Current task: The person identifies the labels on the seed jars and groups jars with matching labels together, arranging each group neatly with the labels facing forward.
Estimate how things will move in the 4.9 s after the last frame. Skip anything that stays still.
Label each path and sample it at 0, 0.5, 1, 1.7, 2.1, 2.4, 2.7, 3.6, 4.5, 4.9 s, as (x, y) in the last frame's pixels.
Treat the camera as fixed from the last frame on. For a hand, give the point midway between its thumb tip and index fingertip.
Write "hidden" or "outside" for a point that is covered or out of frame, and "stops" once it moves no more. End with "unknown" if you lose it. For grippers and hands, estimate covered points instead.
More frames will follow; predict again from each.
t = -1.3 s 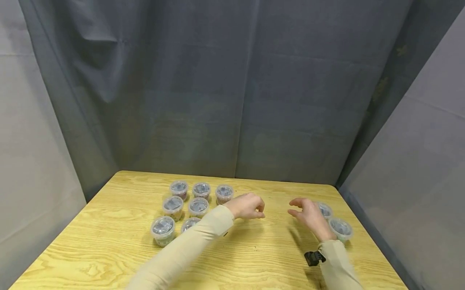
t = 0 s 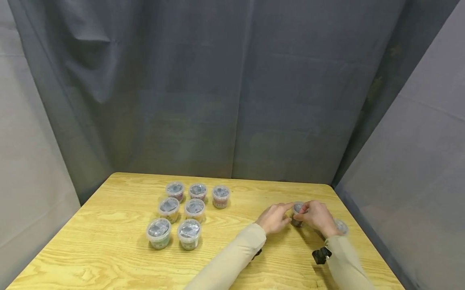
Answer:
clear seed jar with orange label: (299, 214) (283, 205) (277, 201) (271, 197) (267, 193) (267, 191) (264, 190) (263, 190) (260, 190) (256, 194)
left hand: (298, 210) (289, 200) (285, 200) (276, 195) (273, 194) (271, 191) (269, 191) (269, 191) (266, 191) (261, 182)
right hand: (303, 214) (293, 206) (291, 200) (286, 194) (281, 192) (283, 191) (280, 190) (279, 189) (275, 187) (269, 190)

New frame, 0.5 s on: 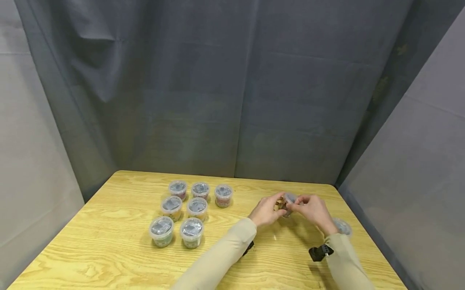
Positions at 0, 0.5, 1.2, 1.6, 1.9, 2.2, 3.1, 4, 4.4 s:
clear seed jar with orange label: (286, 205) (280, 201) (274, 197) (270, 192) (270, 190) (267, 189) (266, 189) (263, 189) (259, 194)
left hand: (292, 199) (288, 200) (279, 195) (276, 193) (274, 191) (272, 191) (271, 191) (269, 190) (264, 182)
right hand: (296, 206) (294, 200) (289, 194) (284, 192) (286, 191) (283, 190) (282, 189) (278, 186) (272, 189)

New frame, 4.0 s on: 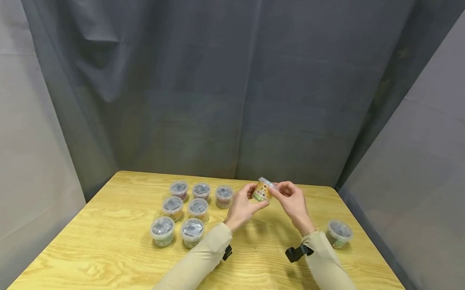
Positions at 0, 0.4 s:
left hand: (270, 191) (264, 183)

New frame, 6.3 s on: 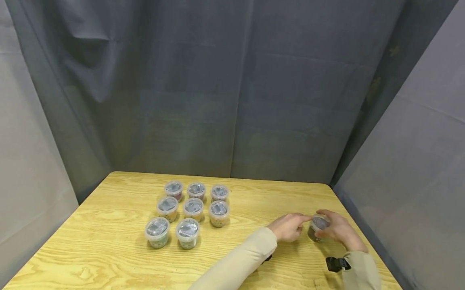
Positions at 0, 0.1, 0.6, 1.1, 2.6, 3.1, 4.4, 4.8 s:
clear seed jar with green label: (318, 228) (316, 228) (301, 222) (287, 212) (264, 202) (259, 199) (255, 195) (255, 196)
left hand: (313, 221) (312, 221) (301, 213) (292, 205) (267, 198) (264, 197) (260, 194) (259, 194)
right hand: (321, 220) (318, 219) (304, 214) (297, 208) (280, 199) (275, 197) (269, 193) (270, 194)

